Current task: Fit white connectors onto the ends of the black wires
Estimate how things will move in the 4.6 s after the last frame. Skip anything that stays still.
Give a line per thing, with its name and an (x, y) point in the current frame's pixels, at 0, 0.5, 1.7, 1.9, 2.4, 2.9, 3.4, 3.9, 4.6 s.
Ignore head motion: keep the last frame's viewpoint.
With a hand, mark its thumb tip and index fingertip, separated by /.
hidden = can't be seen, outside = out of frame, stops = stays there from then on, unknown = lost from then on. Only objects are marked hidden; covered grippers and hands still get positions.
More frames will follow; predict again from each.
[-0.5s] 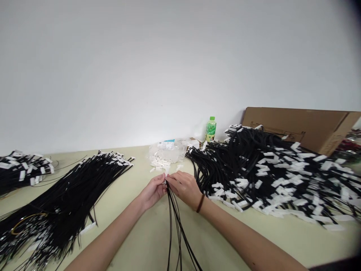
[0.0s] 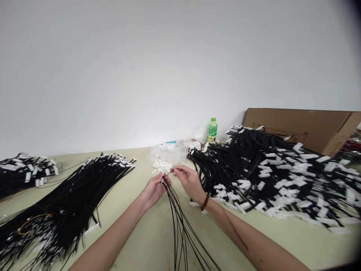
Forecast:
left hand: (164, 172)/(166, 176) (165, 174)/(166, 177) (164, 173)/(165, 176) (164, 172)/(165, 176) (166, 174)/(169, 178) (170, 178)/(172, 182) (169, 176)/(171, 180) (167, 175)/(169, 177) (167, 174)/(169, 177)
right hand: (175, 170)/(172, 172) (207, 148)/(204, 148) (177, 177)/(180, 182) (176, 177)/(179, 182) (176, 177)/(178, 181) (176, 177)/(172, 180) (176, 175)/(173, 174) (170, 186)/(166, 187) (174, 175)/(170, 176)

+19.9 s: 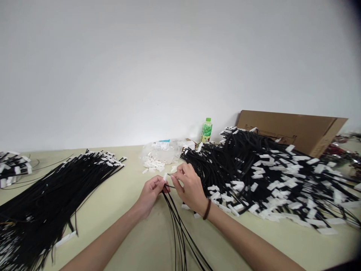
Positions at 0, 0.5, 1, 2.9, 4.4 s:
left hand: (167, 180)/(167, 186) (168, 181)/(168, 188) (163, 177)/(165, 182) (161, 175)/(162, 179) (165, 180)/(165, 186)
right hand: (174, 177)/(173, 183) (173, 178)/(175, 186) (174, 180)/(168, 176) unknown

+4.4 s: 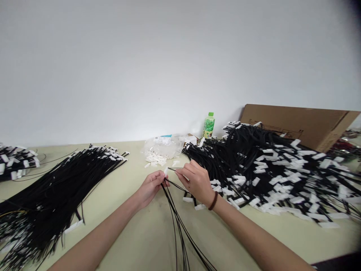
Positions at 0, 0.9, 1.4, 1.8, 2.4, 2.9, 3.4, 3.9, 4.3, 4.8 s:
right hand: (177, 172)/(178, 178) (176, 175)/(172, 175) (170, 186)/(163, 187) (184, 163)/(180, 166) (193, 156)/(189, 155) (181, 169)/(183, 178) (180, 170)/(183, 179) (178, 175)/(177, 180) (176, 177)/(177, 184) (176, 176)/(178, 184)

